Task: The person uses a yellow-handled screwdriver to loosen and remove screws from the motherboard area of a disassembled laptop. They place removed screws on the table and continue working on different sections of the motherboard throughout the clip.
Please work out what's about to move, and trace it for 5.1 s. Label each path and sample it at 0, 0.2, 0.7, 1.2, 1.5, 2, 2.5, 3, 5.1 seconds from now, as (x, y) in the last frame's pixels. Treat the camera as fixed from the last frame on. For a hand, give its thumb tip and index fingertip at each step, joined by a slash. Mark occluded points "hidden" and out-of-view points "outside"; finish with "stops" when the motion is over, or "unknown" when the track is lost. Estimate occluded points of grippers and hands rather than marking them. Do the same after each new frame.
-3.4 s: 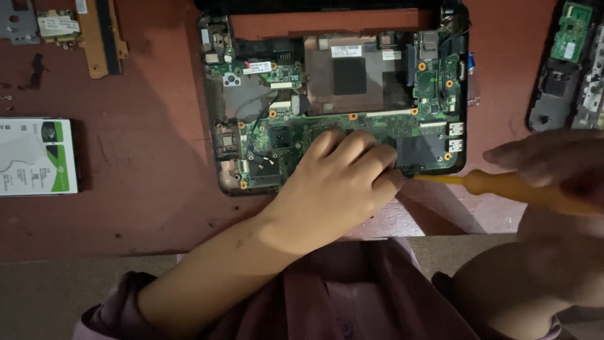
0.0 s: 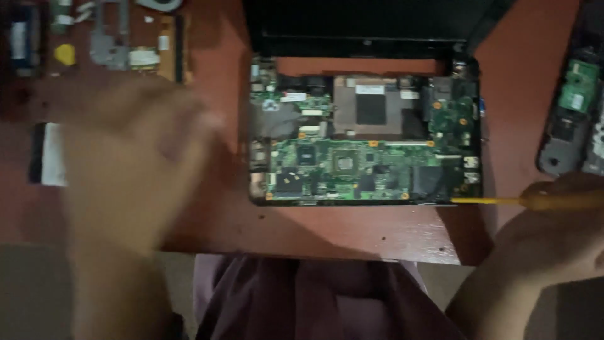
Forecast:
yellow-handled screwdriver: (538, 200) (545, 201) (543, 191) (539, 185) (543, 188) (538, 186) (535, 192) (535, 198) (523, 189)
left hand: (205, 116)/(202, 103) (364, 172)/(359, 160) (408, 182)/(406, 192) (425, 195)/(419, 194) (427, 195)/(420, 193) (411, 185)/(410, 191) (417, 187)/(412, 195) (409, 192)/(406, 202) (135, 100)/(140, 94)
right hand: outside/(576, 200) outside/(588, 194) outside/(596, 183) outside outside/(593, 180) (601, 174)/(586, 182) (601, 181)/outside (589, 188)/(602, 185) (569, 188)/(539, 189)

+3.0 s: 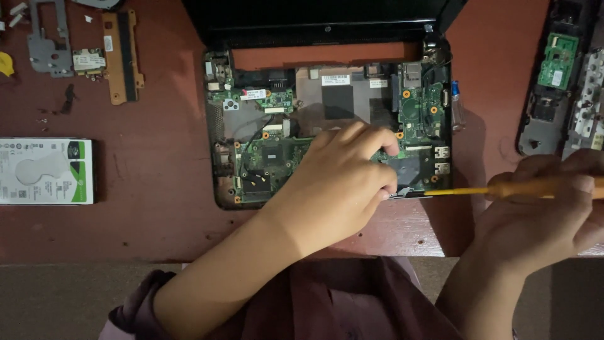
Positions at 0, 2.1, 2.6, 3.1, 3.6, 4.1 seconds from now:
yellow-handled screwdriver: (514, 190) (508, 176) (512, 179) (551, 178) (570, 163) (562, 160)
small black metal bracket: (404, 192) hidden (90, 99) stops
left hand: (383, 191)/(381, 201) (91, 110)/(94, 103) (213, 141)/(243, 131) (261, 159)/(256, 129) (263, 158)/(251, 108) (251, 155)/(263, 146)
right hand: (569, 178)/(583, 174) (554, 175)/(525, 176) (539, 174)/(549, 198) outside/(572, 196) outside/(587, 196) outside/(582, 180)

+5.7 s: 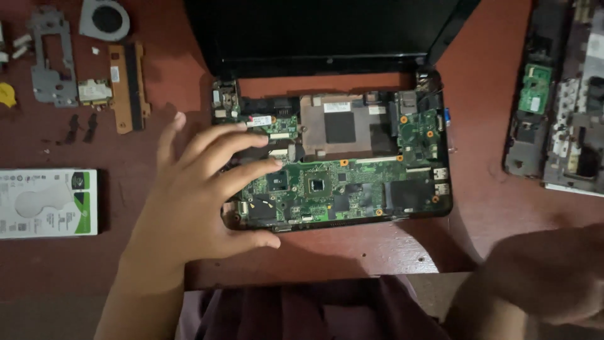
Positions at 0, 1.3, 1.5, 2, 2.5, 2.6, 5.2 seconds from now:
yellow-handled screwdriver: hidden (455, 173) (452, 171) (457, 190) (456, 184) (459, 181) (549, 114)
thin black wire: hidden (432, 130) (430, 129) (427, 140) (432, 145) (434, 144) (433, 134)
left hand: (283, 247)/(277, 165) (289, 233)/(277, 168) (289, 234)/(277, 169) (290, 229)/(277, 165) (285, 226)/(276, 168) (282, 222)/(275, 170) (291, 216)/(269, 153)
right hand: (475, 212)/(556, 240) (419, 176)/(420, 161) (424, 166)/(423, 156) (443, 179)/(416, 170) (426, 186)/(421, 176) (432, 182)/(429, 174) (487, 113)/(486, 90)

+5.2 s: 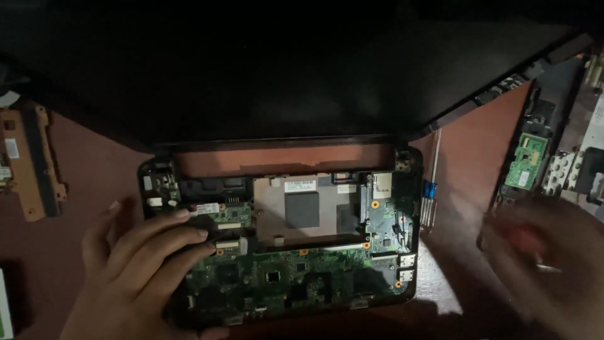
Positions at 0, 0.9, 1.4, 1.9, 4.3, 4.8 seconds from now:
yellow-handled screwdriver: (522, 239) (445, 201) (451, 202) (447, 209) hidden hidden
thin black wire: (399, 225) (402, 217) (402, 214) (399, 215) (412, 247) (412, 247)
left hand: (234, 328)/(214, 245) (219, 289)/(222, 244) (218, 323)/(220, 246) (211, 288)/(220, 244) outside/(185, 258) outside/(167, 268)
right hand: (458, 214)/(460, 187) (435, 189)/(425, 181) (436, 189)/(430, 183) (441, 192)/(416, 182) unknown

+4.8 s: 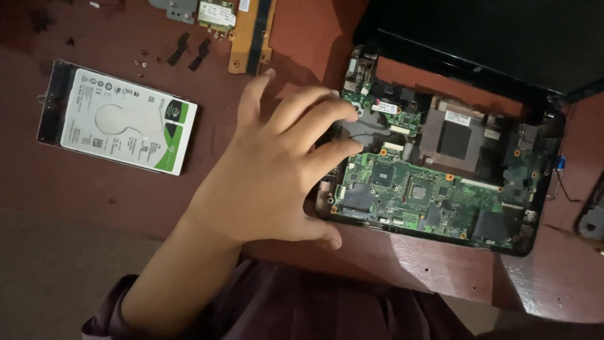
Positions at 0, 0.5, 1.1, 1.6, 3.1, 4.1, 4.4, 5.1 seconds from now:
yellow-handled screwdriver: hidden hidden (582, 280) (550, 294) (579, 269) (562, 276) (555, 266) (560, 262)
left hand: (347, 256)/(350, 149) (348, 239)/(356, 151) (340, 240)/(354, 152) (343, 235)/(354, 151) (339, 236)/(358, 144) (338, 238)/(361, 147) (337, 238)/(363, 148) (340, 236)/(368, 170)

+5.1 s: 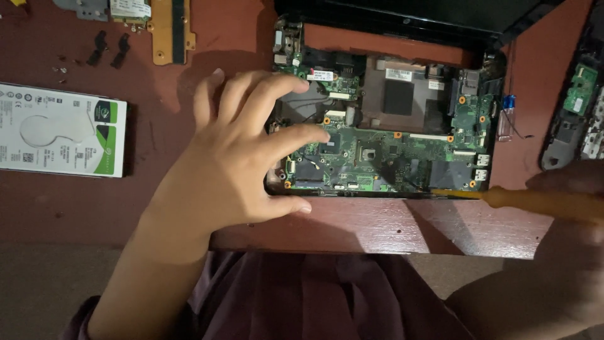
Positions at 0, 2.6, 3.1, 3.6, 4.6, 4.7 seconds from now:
yellow-handled screwdriver: (519, 200) (520, 203) (503, 195) (479, 183) (345, 211) (328, 217)
left hand: (305, 212)/(318, 141) (191, 115)/(201, 130) (146, 119)/(141, 109) (269, 214)/(272, 155) (290, 203)/(280, 157) (290, 206)/(283, 161)
right hand: (578, 231)/(513, 189) (548, 190)/(525, 207) unknown

